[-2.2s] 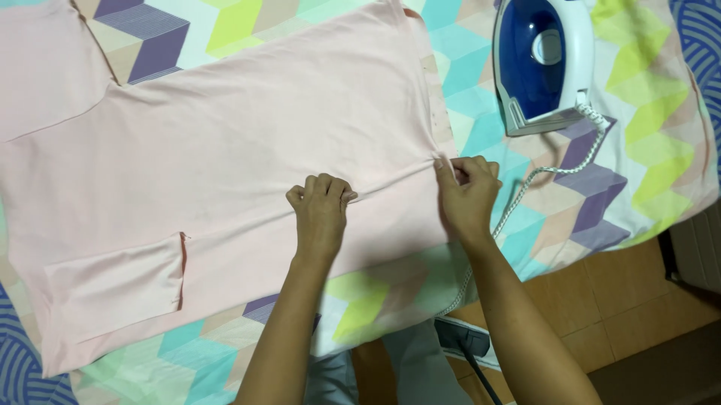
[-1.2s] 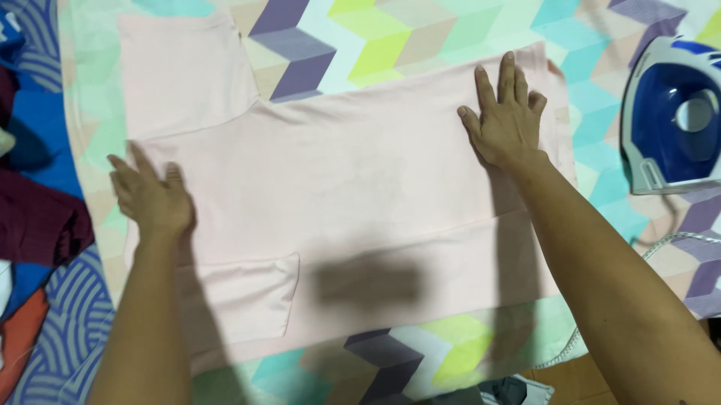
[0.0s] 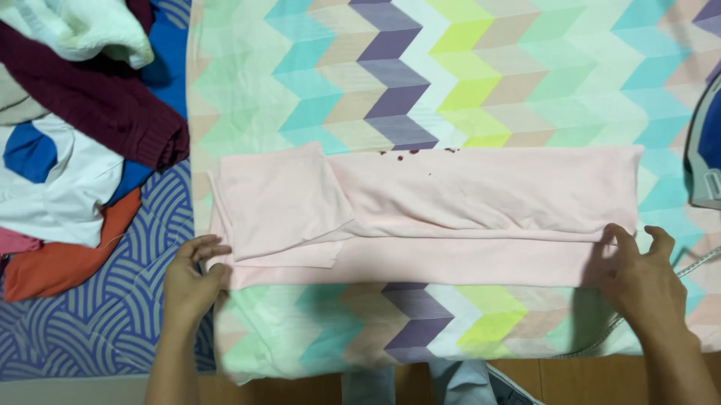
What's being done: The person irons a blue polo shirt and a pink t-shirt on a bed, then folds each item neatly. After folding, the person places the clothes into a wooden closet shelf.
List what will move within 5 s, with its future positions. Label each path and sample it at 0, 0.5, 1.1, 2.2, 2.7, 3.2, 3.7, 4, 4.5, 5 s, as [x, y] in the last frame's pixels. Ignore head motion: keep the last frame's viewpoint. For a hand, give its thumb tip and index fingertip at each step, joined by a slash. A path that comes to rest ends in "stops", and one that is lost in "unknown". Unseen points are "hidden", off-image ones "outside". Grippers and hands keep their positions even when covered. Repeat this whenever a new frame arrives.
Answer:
pink t-shirt: [422, 216] [441, 226] [433, 228] [429, 208] stops
blue and white steam iron: [707, 146] [707, 146] [707, 146] [707, 146] [707, 146] [668, 105] [566, 203] [390, 239] [494, 218] [632, 209]
left hand: [221, 261]/[213, 239] [254, 243]/[232, 235] [257, 266]/[244, 247] [455, 236]/[445, 224] [705, 148]/[712, 120] [708, 140]/outside [348, 184]/[359, 159] [312, 219]/[294, 185] [337, 231]/[319, 193] [404, 234]/[408, 194]
right hand: [605, 263]/[609, 232] [329, 208]/[346, 186] [345, 229]/[356, 239] [691, 206]/[693, 207] outside outside [642, 248]/[646, 211] [400, 263]/[403, 241] [503, 222]/[512, 219] [677, 207]/[673, 213]

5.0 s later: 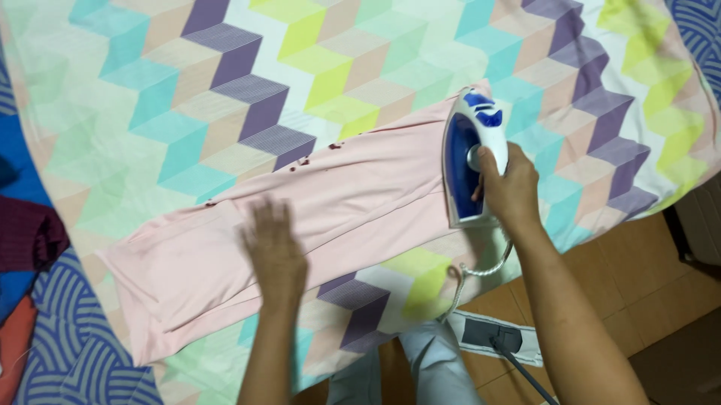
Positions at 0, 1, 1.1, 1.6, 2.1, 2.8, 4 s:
pink t-shirt: [315, 214] [315, 214] [309, 218] [313, 220] [312, 228] [313, 236] [308, 231]
blue and white steam iron: [473, 158] [566, 154] stops
left hand: [294, 236]/[284, 199] [428, 190]/[437, 170] [431, 188]/[440, 166] [429, 194]/[439, 172] [438, 202]/[450, 171] [376, 225]/[372, 209] [286, 233]/[251, 211]
right hand: [483, 149]/[487, 153] [493, 181]/[486, 184] [464, 188]/[448, 199] [480, 118]/[469, 102] [491, 167]/[503, 142] [475, 170]/[494, 151] [463, 178]/[489, 177]

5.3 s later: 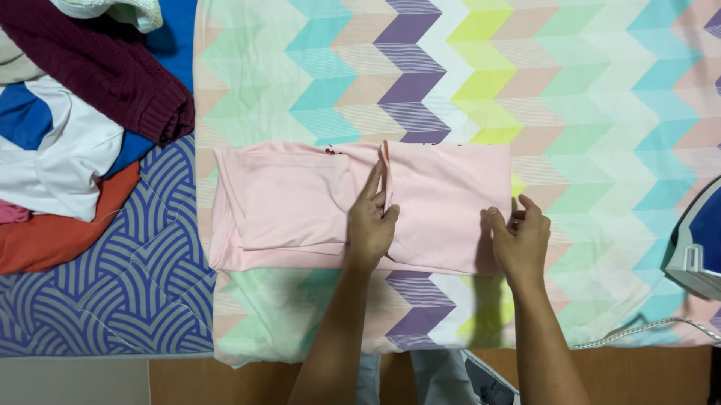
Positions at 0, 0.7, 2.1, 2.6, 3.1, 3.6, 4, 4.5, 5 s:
pink t-shirt: [366, 208] [327, 207] [379, 192] [364, 214] [357, 217] [360, 206] [348, 225] [246, 375] outside
left hand: [398, 211]/[376, 163] [368, 206]/[359, 160] [265, 168]/[319, 163] [314, 160]/[300, 157] [302, 192]/[296, 200] [305, 208]/[281, 194] [309, 245]/[298, 204] outside/[146, 376] unknown
right hand: [491, 215]/[519, 202] [388, 229]/[378, 198] [360, 288]/[332, 258] [395, 239]/[413, 214] [399, 227]/[416, 221] [408, 206]/[407, 210] [394, 227]/[399, 212] [318, 349]/[285, 280] outside

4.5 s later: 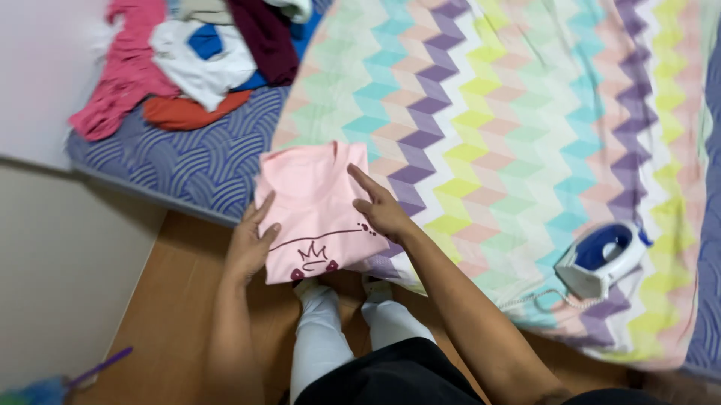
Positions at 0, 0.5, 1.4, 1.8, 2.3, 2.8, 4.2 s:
pink t-shirt: [319, 211] outside outside outside outside outside outside
left hand: [282, 230]/[276, 195] outside outside outside outside outside outside
right hand: [357, 208]/[350, 168] [35, 399]/outside outside outside outside outside outside

